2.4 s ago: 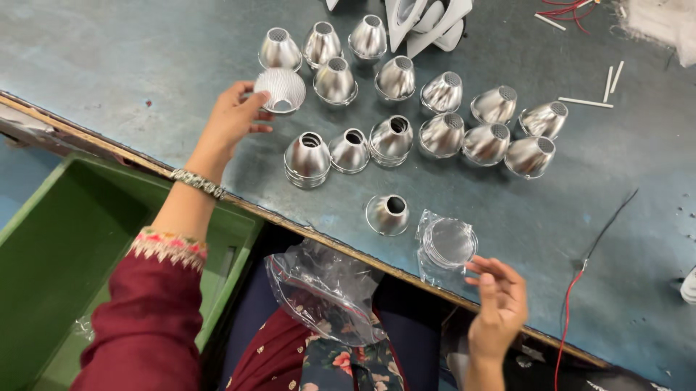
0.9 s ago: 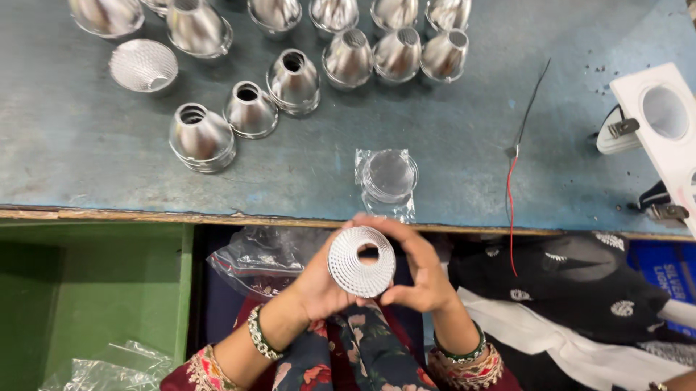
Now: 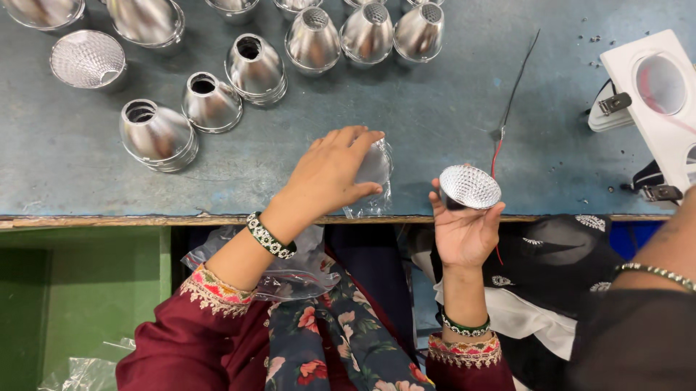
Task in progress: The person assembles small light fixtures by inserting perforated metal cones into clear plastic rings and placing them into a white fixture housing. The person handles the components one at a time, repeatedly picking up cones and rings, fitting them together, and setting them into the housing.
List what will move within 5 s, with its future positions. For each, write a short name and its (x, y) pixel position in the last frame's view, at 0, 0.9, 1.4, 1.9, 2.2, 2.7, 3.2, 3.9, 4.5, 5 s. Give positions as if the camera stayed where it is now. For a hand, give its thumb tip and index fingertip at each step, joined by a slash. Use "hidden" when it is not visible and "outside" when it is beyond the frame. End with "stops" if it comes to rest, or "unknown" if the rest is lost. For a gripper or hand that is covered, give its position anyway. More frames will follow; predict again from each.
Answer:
silver reflector cone: (469, 189) (366, 227) (350, 231) (353, 234) (351, 236) (342, 247) (360, 244) (350, 247) (356, 247) (356, 244)
clear plastic lens ring: (368, 163) (343, 232) (336, 235) (337, 237) (335, 239) (335, 250) (359, 258) (352, 260) (359, 261) (363, 257)
left hand: (377, 194)/(378, 133) (347, 274)/(350, 209) (342, 276)/(342, 214) (342, 277)/(343, 214) (341, 276)/(341, 216) (346, 278)/(357, 245) (349, 272)/(336, 220) (340, 266)/(336, 229) (354, 272)/(357, 241) (355, 271)/(360, 245)
right hand: (506, 206)/(474, 168) (382, 255)/(386, 197) (353, 262)/(363, 217) (355, 261)/(365, 219) (353, 267)/(363, 223) (332, 280)/(346, 215) (360, 263)/(368, 227) (352, 266)/(350, 247) (373, 270)/(380, 239) (369, 264)/(376, 244)

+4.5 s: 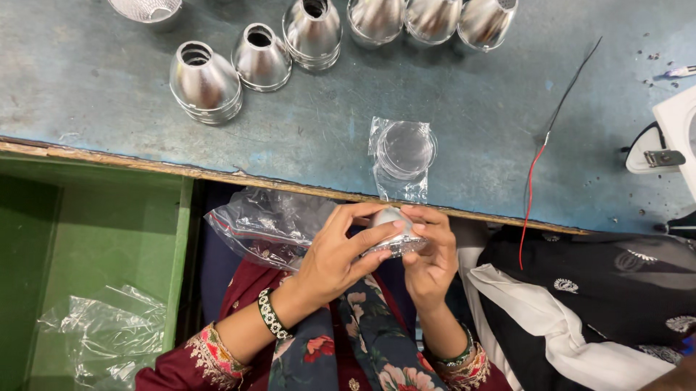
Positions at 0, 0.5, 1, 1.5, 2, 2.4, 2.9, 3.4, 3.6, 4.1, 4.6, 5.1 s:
silver reflector cone: (393, 231) (393, 229) (374, 228) outside outside outside stops
silver reflector cone: (312, 27) (312, 27) (312, 27) (312, 27) (312, 27) (312, 27) (312, 27) (312, 27) (312, 27) (312, 27) (287, 27) (341, 28)
clear plastic lens ring: (395, 245) (398, 243) (382, 240) (146, 5) outside (135, 1) stops
clear plastic lens ring: (406, 147) (406, 147) (406, 147) (406, 147) (406, 147) (406, 147) (408, 152) (418, 145) (404, 153) (320, 146) (278, 127) (293, 134)
left hand: (387, 256)/(398, 225) (388, 255)/(400, 230) (360, 268)/(361, 199) (136, 38)/outside (148, 26)/outside (153, 42)/outside (414, 183)/(421, 122) (424, 178)/(434, 110) (417, 187)/(423, 121) (303, 142)/(328, 100) (261, 134)/(281, 93) (275, 140)/(290, 97)
right hand: (408, 257)/(417, 227) (402, 250)/(412, 232) (382, 238)/(385, 209) (457, 194)/(454, 172) (450, 201)/(447, 187) (445, 197)/(440, 190) (466, 177)/(446, 192) (465, 186)/(448, 199) (464, 187)/(446, 197) (420, 143)/(424, 138) (289, 47)/(301, 15) (350, 60)/(378, 32)

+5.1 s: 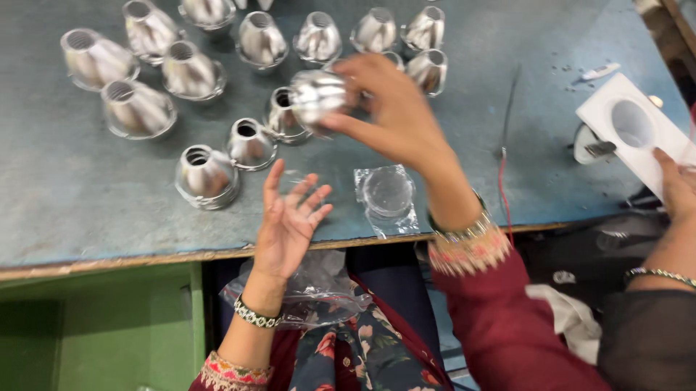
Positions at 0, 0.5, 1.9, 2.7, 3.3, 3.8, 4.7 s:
silver reflector cone: (320, 100) (408, 230) (377, 250) (338, 244) (354, 252) (374, 259) (365, 252)
clear plastic lens ring: (294, 192) (366, 228) (359, 254) (341, 248) (365, 259) (386, 264) (375, 256)
left hand: (279, 201)/(283, 160) (378, 260)/(363, 194) (364, 286)/(357, 228) (306, 265)/(311, 232) (339, 268)/(320, 224) (357, 270)/(336, 236) (346, 255)/(339, 228)
right hand: (332, 124)/(351, 98) (422, 245)/(423, 235) (385, 281)/(391, 267) (368, 287)/(381, 228) (378, 265)/(387, 236) (395, 267)/(393, 246) (394, 261)/(401, 238)

